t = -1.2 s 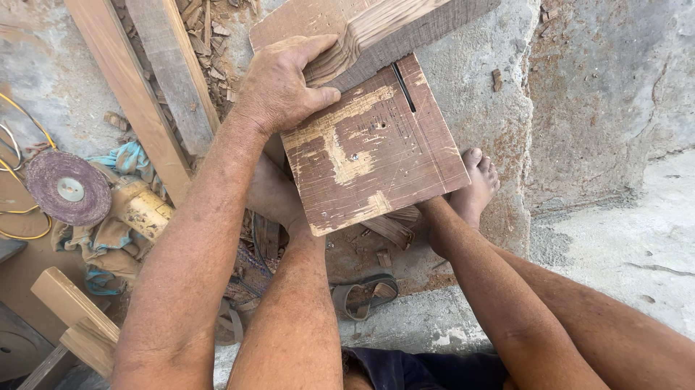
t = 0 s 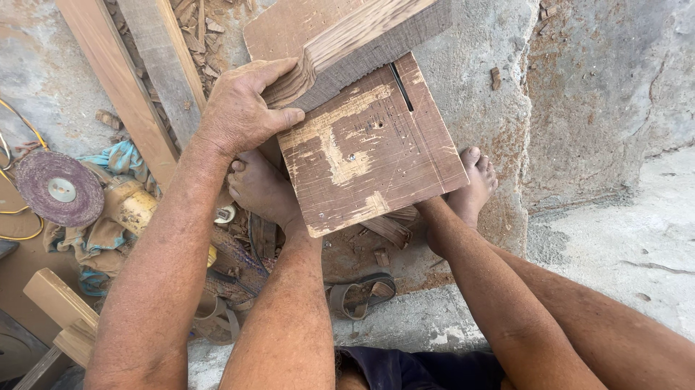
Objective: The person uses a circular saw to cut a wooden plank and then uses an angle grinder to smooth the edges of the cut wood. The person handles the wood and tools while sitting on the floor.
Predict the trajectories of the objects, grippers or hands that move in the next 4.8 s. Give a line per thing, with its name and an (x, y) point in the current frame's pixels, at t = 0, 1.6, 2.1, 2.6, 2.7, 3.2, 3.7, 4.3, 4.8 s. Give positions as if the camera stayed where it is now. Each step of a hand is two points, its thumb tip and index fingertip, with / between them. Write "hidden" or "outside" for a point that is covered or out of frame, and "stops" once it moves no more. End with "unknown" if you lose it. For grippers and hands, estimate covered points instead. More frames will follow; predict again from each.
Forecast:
shaped wooden piece with saw cuts: (361, 49) (372, 39) (364, 46) (353, 48) (347, 52) (332, 58) (272, 96) (261, 117) (239, 126)
circular saw with plywood table top: hidden hidden hidden hidden hidden hidden (382, 128) (378, 119) (386, 100)
left hand: (302, 120)/(292, 60) (314, 117)/(304, 55) (306, 120)/(299, 60) (295, 124)/(286, 64) (292, 125)/(284, 65) (279, 130)/(265, 72) (256, 178)/(275, 137) (242, 183)/(278, 153) (224, 174)/(272, 148)

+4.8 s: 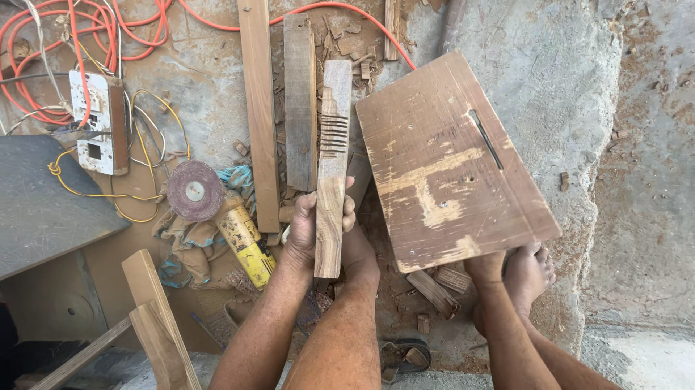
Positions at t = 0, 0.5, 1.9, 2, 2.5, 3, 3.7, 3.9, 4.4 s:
shaped wooden piece with saw cuts: (333, 163) (339, 170) (381, 149) (378, 150) (381, 146) (383, 145) stops
circular saw with plywood table top: (447, 168) (510, 92) (474, 92) stops
left hand: (313, 195)/(350, 184) (308, 194)/(359, 183) (428, 181)/(428, 182) (425, 182)/(427, 182) (397, 190)/(401, 179) (368, 219)/(370, 201) (315, 234)/(311, 219) (267, 244)/(253, 234) (270, 244)/(227, 235)
right hand: (472, 227)/(476, 219) (552, 127)/(559, 103) (443, 220)/(458, 196) (426, 223)/(446, 194) (421, 223)/(437, 195) (430, 214)/(438, 187) (421, 231)/(436, 191) stops

